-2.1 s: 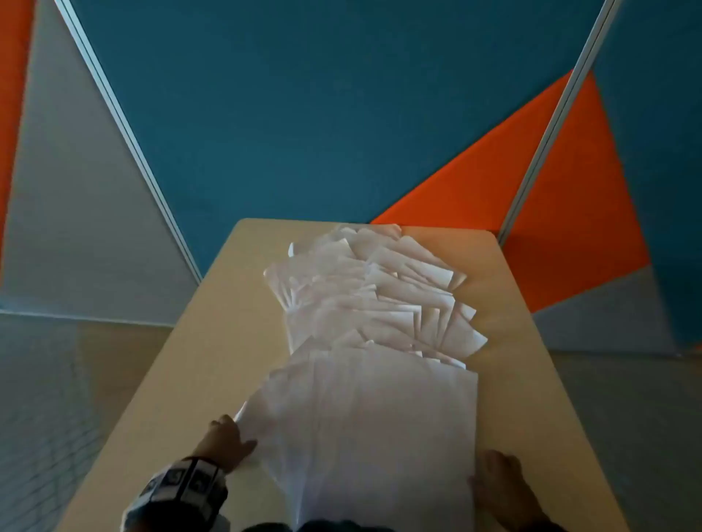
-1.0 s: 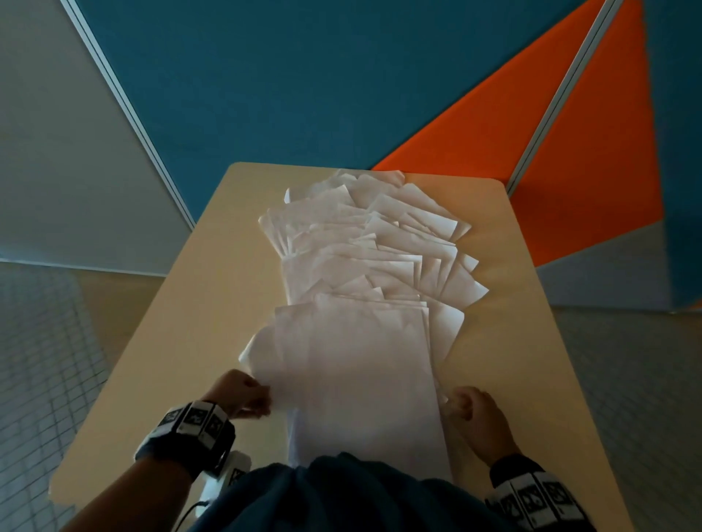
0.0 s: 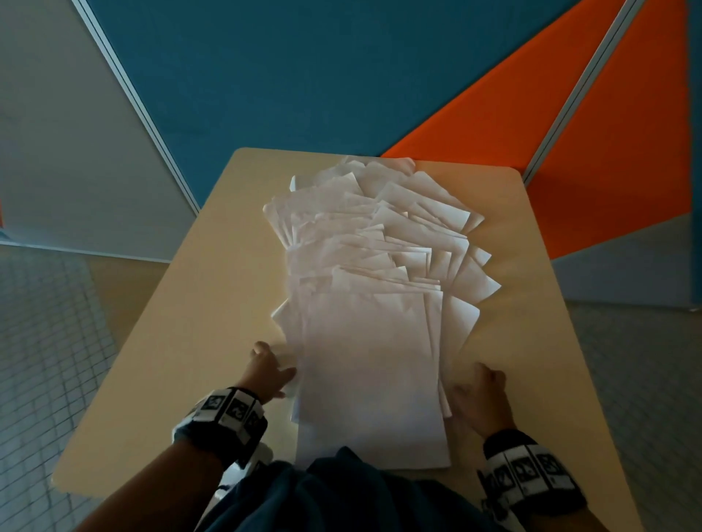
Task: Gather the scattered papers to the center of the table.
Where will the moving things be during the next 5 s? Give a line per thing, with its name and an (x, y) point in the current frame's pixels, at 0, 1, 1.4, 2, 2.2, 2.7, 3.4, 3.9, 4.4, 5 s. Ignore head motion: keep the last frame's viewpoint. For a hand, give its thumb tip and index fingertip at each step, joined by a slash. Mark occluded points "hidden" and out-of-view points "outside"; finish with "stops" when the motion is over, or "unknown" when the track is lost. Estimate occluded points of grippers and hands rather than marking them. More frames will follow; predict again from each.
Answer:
pile of white paper sheets: (373, 307) (373, 297) (373, 299) (375, 294) (375, 291) (376, 293) (371, 294) (366, 288) (368, 291) (371, 280)
left hand: (296, 370)/(275, 355) (293, 362)/(288, 365) (297, 373)/(288, 353) (317, 323)/(292, 321) (333, 313)/(304, 299) (320, 350)/(310, 335) (311, 349)/(293, 331) (317, 311)/(290, 291) (323, 293)/(293, 281) (316, 261)/(296, 256)
right hand: (454, 390)/(472, 377) (446, 379)/(449, 362) (453, 383)/(458, 374) (434, 334)/(453, 330) (421, 326)/(445, 310) (423, 361)/(441, 344) (431, 371)/(454, 368) (429, 335)/(451, 331) (444, 314)/(460, 311) (449, 285)/(447, 291)

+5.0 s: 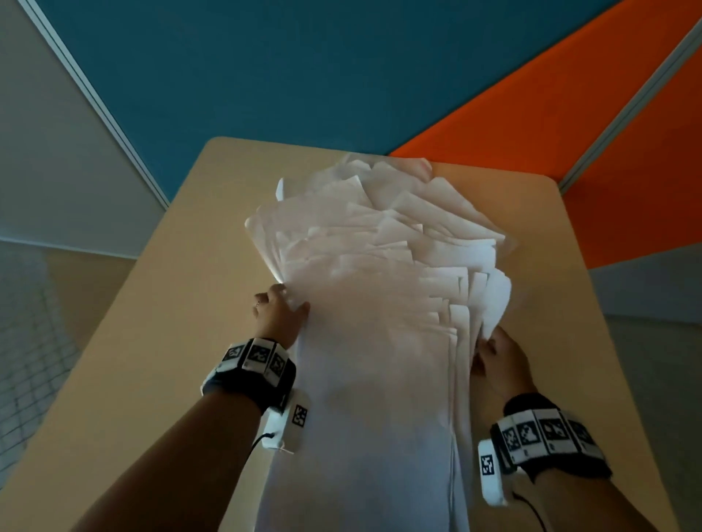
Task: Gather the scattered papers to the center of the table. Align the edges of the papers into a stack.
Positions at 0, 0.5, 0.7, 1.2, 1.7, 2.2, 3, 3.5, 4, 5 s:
pile of white paper sheets: (378, 329) (383, 324) (384, 326) (382, 323) (387, 333) (385, 348) (389, 328) (390, 331) (393, 338) (392, 312)
left hand: (308, 302)/(282, 290) (297, 285)/(297, 291) (296, 285)/(295, 295) (298, 293)/(279, 282) (297, 333)/(280, 317) (295, 408)/(284, 387) (318, 305)/(289, 295) (320, 321)/(307, 319) (350, 336)/(315, 319) (343, 290)/(325, 278)
right hand: (479, 338)/(477, 349) (485, 315)/(483, 309) (492, 315)/(488, 309) (492, 301)/(493, 296) (475, 358)/(491, 350) (463, 431)/(474, 421) (464, 314)/(490, 313) (449, 336)/(471, 331) (444, 360)/(475, 340) (443, 305)/(476, 294)

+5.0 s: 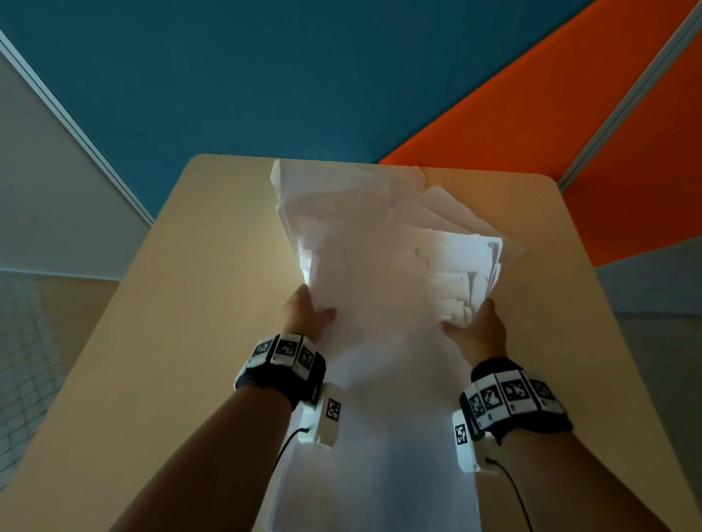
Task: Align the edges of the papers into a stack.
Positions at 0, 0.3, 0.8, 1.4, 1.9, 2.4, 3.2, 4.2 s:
pile of white paper sheets: (388, 331) (380, 367) (388, 399) (384, 333) (383, 308) (380, 298) (383, 419) (372, 399)
left hand: (334, 310)/(315, 297) (325, 342)/(291, 318) outside/(392, 514) (372, 480)/(398, 398) (395, 380)/(369, 300) (308, 289)/(293, 284) (310, 428)/(277, 407) (281, 309)/(290, 307)
right hand: (442, 321)/(477, 306) (442, 354)/(482, 332) (447, 379)/(479, 327) (444, 349)/(474, 305) (460, 336)/(490, 317) (428, 291)/(464, 290) (463, 425)/(484, 414) (476, 331)/(464, 339)

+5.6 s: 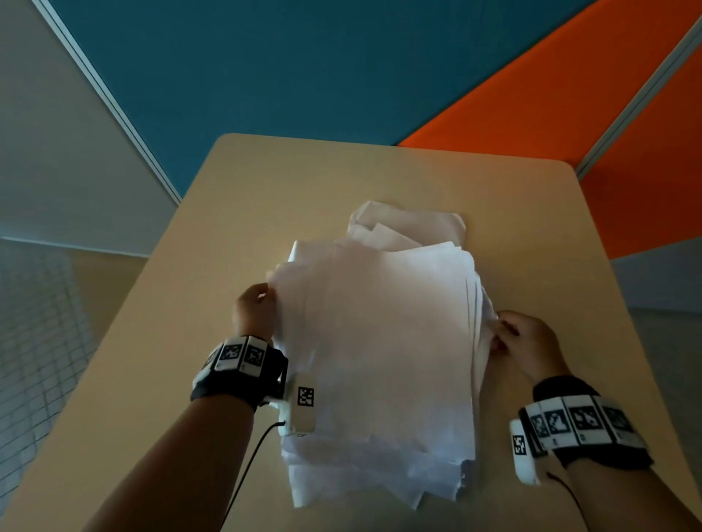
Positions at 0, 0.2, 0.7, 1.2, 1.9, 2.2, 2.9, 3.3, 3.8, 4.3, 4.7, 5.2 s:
pile of white paper sheets: (380, 351) (385, 350) (386, 345) (386, 349) (383, 356) (380, 356) (385, 346) (385, 344) (390, 335) (387, 337) (385, 340) (379, 352)
left hand: (272, 290)/(277, 287) (293, 277)/(304, 284) (328, 303)/(295, 269) (309, 339)/(285, 299) (321, 424)/(291, 361) (295, 336)/(276, 332) (305, 278)/(310, 279) (320, 269)/(304, 260) (358, 275)/(342, 244) (331, 278)/(303, 261) (304, 343)/(293, 332) (280, 356)/(283, 362)
right hand: (494, 324)/(495, 344) (467, 312)/(463, 321) (441, 340)/(468, 304) (448, 373)/(470, 341) (453, 419)/(473, 398) (467, 368)/(480, 366) (476, 305)/(467, 315) (469, 289)/(474, 295) (448, 285)/(481, 260) (454, 298)/(478, 280) (451, 393)/(460, 380) (454, 398)/(467, 415)

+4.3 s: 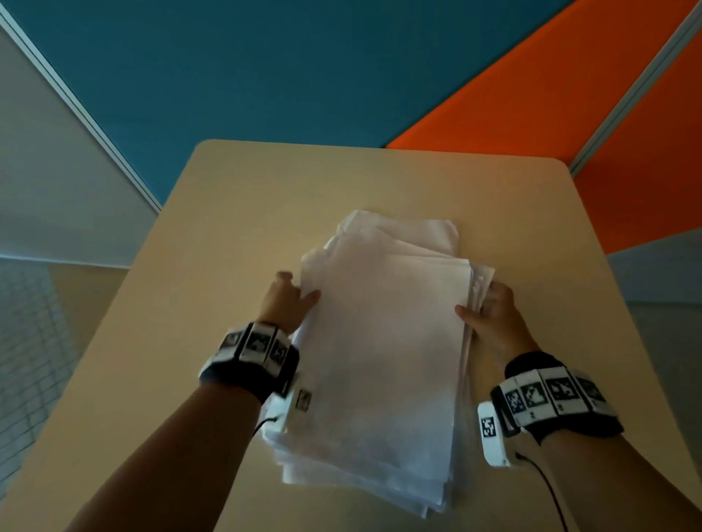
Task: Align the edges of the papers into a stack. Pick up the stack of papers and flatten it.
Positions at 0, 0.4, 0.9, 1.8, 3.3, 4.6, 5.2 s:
pile of white paper sheets: (382, 353) (380, 358) (374, 372) (369, 376) (377, 364) (380, 337) (420, 277)
left hand: (320, 293)/(290, 276) (294, 366)/(281, 353) (268, 380)/(272, 388) (267, 396)/(274, 417) (331, 500)/(283, 387) (327, 309)/(322, 316) (363, 315)/(348, 279)
right hand: (450, 309)/(474, 289) (451, 412)/(460, 396) (454, 418)/(469, 437) (452, 431)/(464, 459) (430, 418)/(464, 398) (436, 321)/(455, 317) (465, 314)/(468, 304)

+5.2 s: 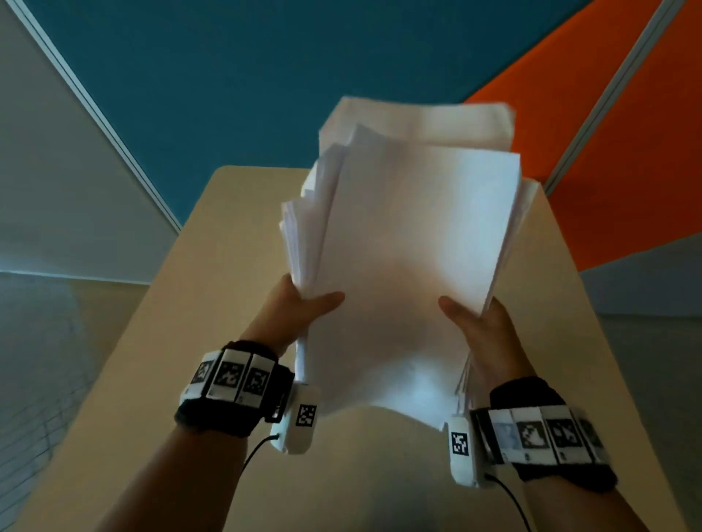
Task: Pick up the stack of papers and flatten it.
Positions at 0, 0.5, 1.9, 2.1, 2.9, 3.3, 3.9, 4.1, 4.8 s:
pile of white paper sheets: (397, 269) (376, 349) (376, 390) (387, 396) (374, 454) (377, 453) (374, 468) (370, 467) (378, 461)
left hand: (349, 296)/(339, 272) (294, 389)/(297, 357) (287, 371)/(287, 321) (282, 375)/(287, 324) (278, 369)/(295, 323) (255, 346)/(279, 315) (288, 310)/(258, 356) (285, 312)/(258, 355) (295, 407)/(292, 297)
right hand: (435, 300)/(438, 293) (441, 387)/(440, 360) (470, 438)/(500, 419) (481, 439)/(503, 440) outside/(483, 412) (485, 457)/(493, 384) (516, 449)/(496, 385) (531, 457)/(510, 377) (482, 437)/(561, 343)

